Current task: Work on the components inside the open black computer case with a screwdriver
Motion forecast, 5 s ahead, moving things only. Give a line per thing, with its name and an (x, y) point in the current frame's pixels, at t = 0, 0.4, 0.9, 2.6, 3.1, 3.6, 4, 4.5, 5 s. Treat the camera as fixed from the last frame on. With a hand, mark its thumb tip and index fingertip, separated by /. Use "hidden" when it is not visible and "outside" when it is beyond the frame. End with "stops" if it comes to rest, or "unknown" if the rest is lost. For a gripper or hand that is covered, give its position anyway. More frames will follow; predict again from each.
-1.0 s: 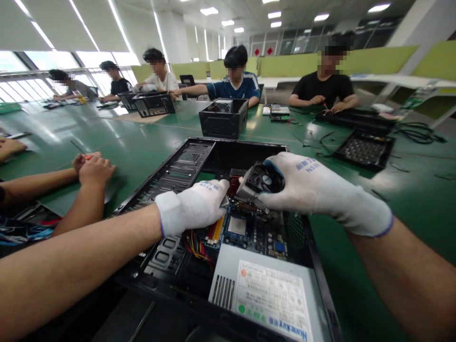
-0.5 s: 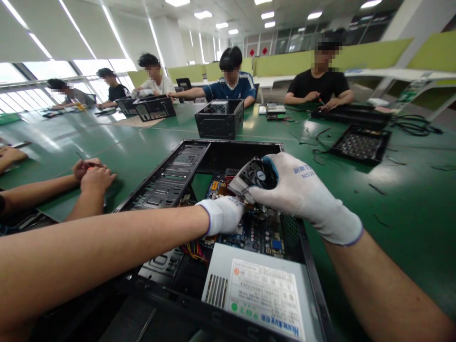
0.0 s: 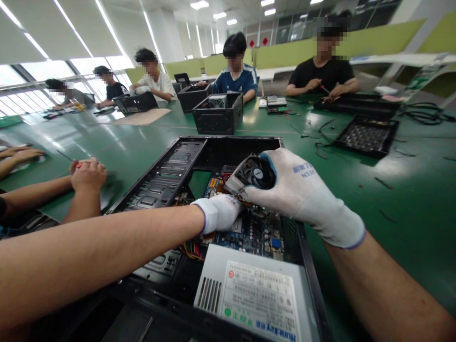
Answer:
black computer case with silver power supply: (217, 242) (217, 242) (217, 242) (191, 226) (160, 210) (121, 186) (98, 172) stops
black CPU fan with aluminium heatsink: (252, 177) (251, 178) (251, 177) (243, 239) (243, 239) hidden hidden hidden hidden
black computer case with white-labelled power supply: (218, 113) (218, 113) (218, 113) (218, 113) (218, 113) (218, 113) (218, 113) (209, 121) (212, 122)
left hand: (235, 224)/(242, 210) (234, 227)/(247, 209) (235, 216)/(246, 204) (177, 295)/(189, 273) unknown
right hand: (243, 186)/(258, 170) (242, 186)/(258, 170) (242, 187)/(257, 172) (293, 226)/(293, 180) (221, 191)/(215, 168) unknown

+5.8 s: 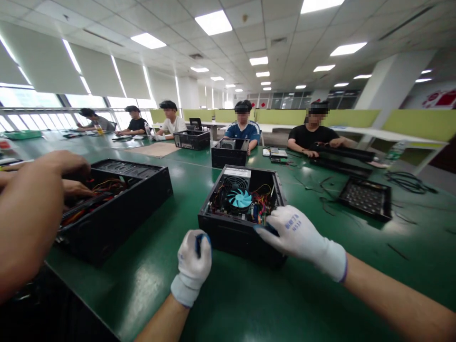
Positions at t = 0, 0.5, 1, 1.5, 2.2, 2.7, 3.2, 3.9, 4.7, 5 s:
black computer case with white-labelled power supply: (242, 211) (271, 267) (283, 293) outside outside outside stops
turquoise CPU cooler fan: (240, 199) (240, 199) (240, 199) (240, 199) (289, 268) (283, 246) (284, 244) (287, 243) (290, 246) (291, 248)
left hand: (203, 237)/(204, 237) (200, 256)/(205, 258) (268, 326)/(258, 315) outside outside (270, 302)/(266, 274) (259, 297)/(261, 274) (260, 291)/(259, 273) (262, 294)/(255, 274) (263, 298)/(260, 270)
right hand: (256, 229)/(272, 231) outside outside outside (303, 318)/(309, 315) (294, 267)/(298, 262) stops

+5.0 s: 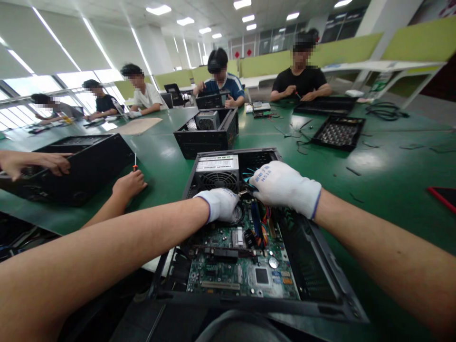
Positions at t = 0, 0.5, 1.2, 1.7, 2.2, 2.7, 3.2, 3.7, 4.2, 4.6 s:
black computer case with white-labelled power supply: (249, 239) (249, 239) (249, 239) (245, 235) (217, 223) (147, 206) (88, 184) stops
turquoise CPU cooler fan: (249, 178) (250, 182) (239, 206) (65, 170) stops
black computer case with red graphics card: (207, 132) (207, 132) (207, 132) (207, 132) (207, 132) (207, 132) (205, 138) (210, 148) (225, 181) (227, 183)
left hand: (235, 221)/(235, 205) (232, 224)/(238, 205) (228, 257)/(226, 243) (243, 288)/(225, 279) (181, 271)/(178, 273) (101, 240)/(103, 249) (198, 248)/(198, 252) (199, 233)/(202, 236) (202, 231)/(201, 235) (204, 231)/(202, 238)
right hand: (252, 193)/(259, 190) (253, 192)/(258, 190) (240, 220)/(251, 215) (296, 227)/(295, 194) (247, 221)/(247, 197) (156, 191)/(163, 176) (198, 153)/(200, 140) (207, 150)/(217, 146) (230, 207)/(248, 205) (232, 211)/(253, 208)

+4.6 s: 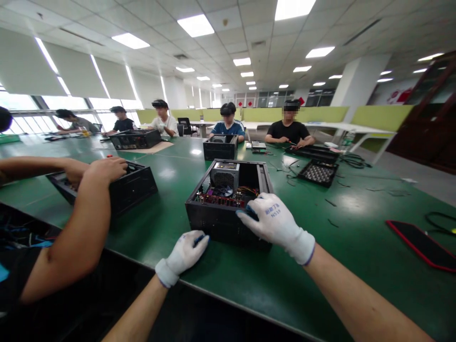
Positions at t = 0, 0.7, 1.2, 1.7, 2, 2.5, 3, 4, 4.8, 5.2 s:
black computer case with red graphics card: (230, 199) (227, 202) (228, 200) (231, 194) (230, 193) (235, 193) (237, 195) (237, 196) (238, 237) (238, 237)
black CPU fan with blue label: (223, 191) (223, 191) (223, 191) (223, 191) (223, 191) (222, 192) (234, 191) (247, 186) (255, 207) (255, 207)
left hand: (210, 236)/(206, 243) (210, 236)/(209, 241) (210, 238)/(207, 244) (206, 240)/(205, 247) (202, 217)/(203, 222) (224, 198)/(215, 206) (224, 200)/(216, 206) (221, 201)/(214, 208) (229, 213)/(228, 210) (224, 225)/(232, 217)
right hand: (238, 213)/(252, 215) (238, 212)/(254, 215) (238, 214)/(254, 215) (243, 220)/(249, 216) (239, 200)/(248, 204) (228, 197)/(229, 195) (237, 192)/(236, 192) (240, 190)/(255, 200) (250, 225)/(259, 234) (252, 227)/(264, 235)

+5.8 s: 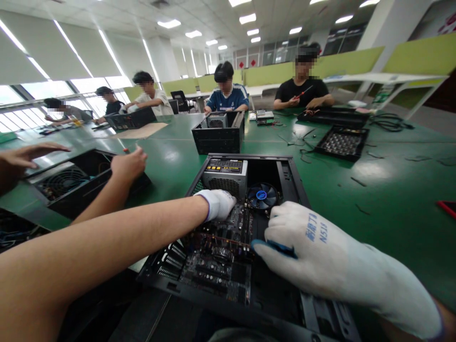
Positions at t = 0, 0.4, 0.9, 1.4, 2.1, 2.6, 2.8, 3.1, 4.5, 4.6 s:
black computer case with red graphics card: (239, 247) (239, 247) (239, 247) (239, 247) (239, 247) (207, 222) (197, 214) hidden (98, 180) (98, 180)
black computer case with yellow-labelled power supply: (219, 132) (219, 132) (219, 132) (219, 132) (219, 132) (219, 132) (219, 132) (219, 132) (220, 146) (222, 153)
left hand: (225, 218)/(230, 209) (226, 219)/(232, 212) (228, 219)/(233, 211) (226, 221)/(231, 210) (231, 226)/(236, 205) (216, 246)/(204, 245) unknown
right hand: (255, 247)/(277, 256) (255, 245)/(276, 255) (268, 211)/(285, 227) (268, 212)/(287, 229) (278, 216)/(281, 209) unknown

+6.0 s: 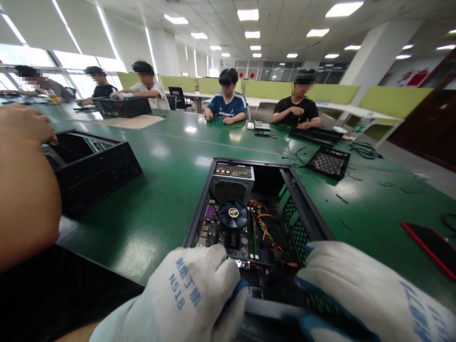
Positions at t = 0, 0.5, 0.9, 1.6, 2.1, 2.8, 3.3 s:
black computer case with yellow-labelled power supply: (256, 242) (266, 247) stops
black CPU fan with yellow label: (233, 214) (230, 214) (245, 205) (260, 194) (264, 199) stops
left hand: (238, 284)/(230, 292) (240, 283)/(228, 291) (240, 284)/(232, 289) (236, 279)/(228, 291) (242, 233)/(242, 230) (229, 228)/(237, 212) (232, 224)/(233, 216)
right hand: (308, 315)/(294, 275) (240, 234)/(244, 229) (258, 228)/(256, 226) (258, 198)/(265, 197) (281, 201)/(280, 200) (285, 206)/(281, 204) (284, 206)/(282, 205)

